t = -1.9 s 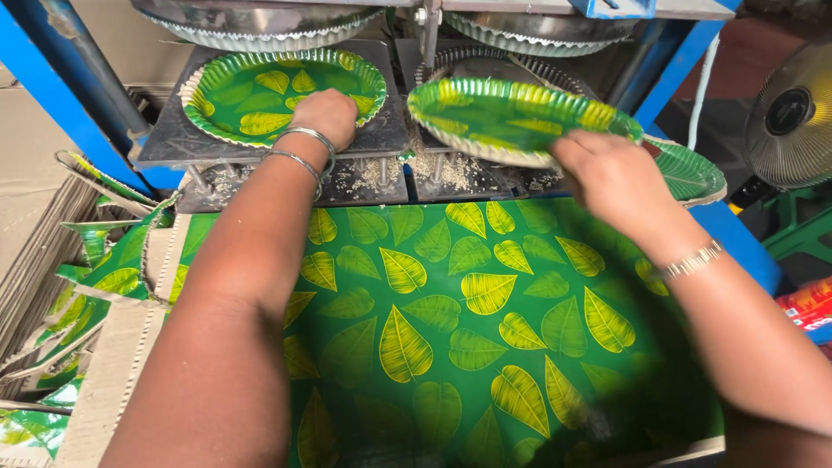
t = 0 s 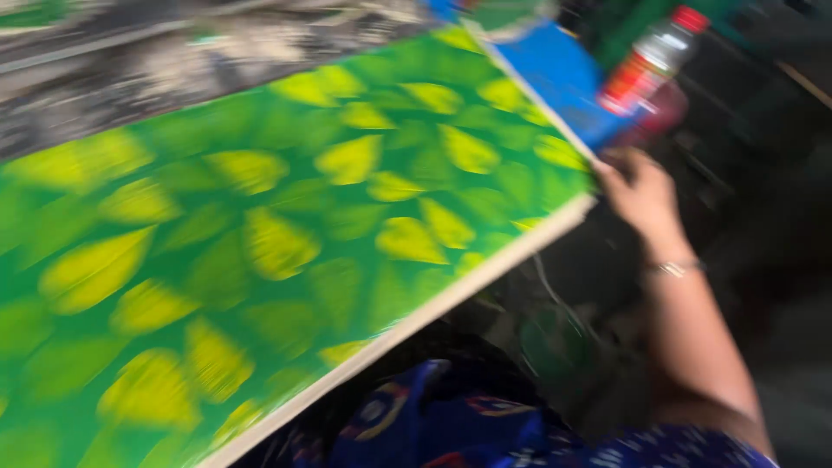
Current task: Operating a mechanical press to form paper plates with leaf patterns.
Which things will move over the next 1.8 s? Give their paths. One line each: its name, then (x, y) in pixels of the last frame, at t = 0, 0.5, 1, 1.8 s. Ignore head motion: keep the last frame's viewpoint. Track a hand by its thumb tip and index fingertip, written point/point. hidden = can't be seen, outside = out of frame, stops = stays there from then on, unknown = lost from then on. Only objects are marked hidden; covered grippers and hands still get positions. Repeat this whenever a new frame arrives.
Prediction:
green leaf-print paper sheet: (254, 234) (312, 236) (134, 101) outside
right hand: (600, 166)/(609, 158) (684, 187)/(673, 147) outside outside

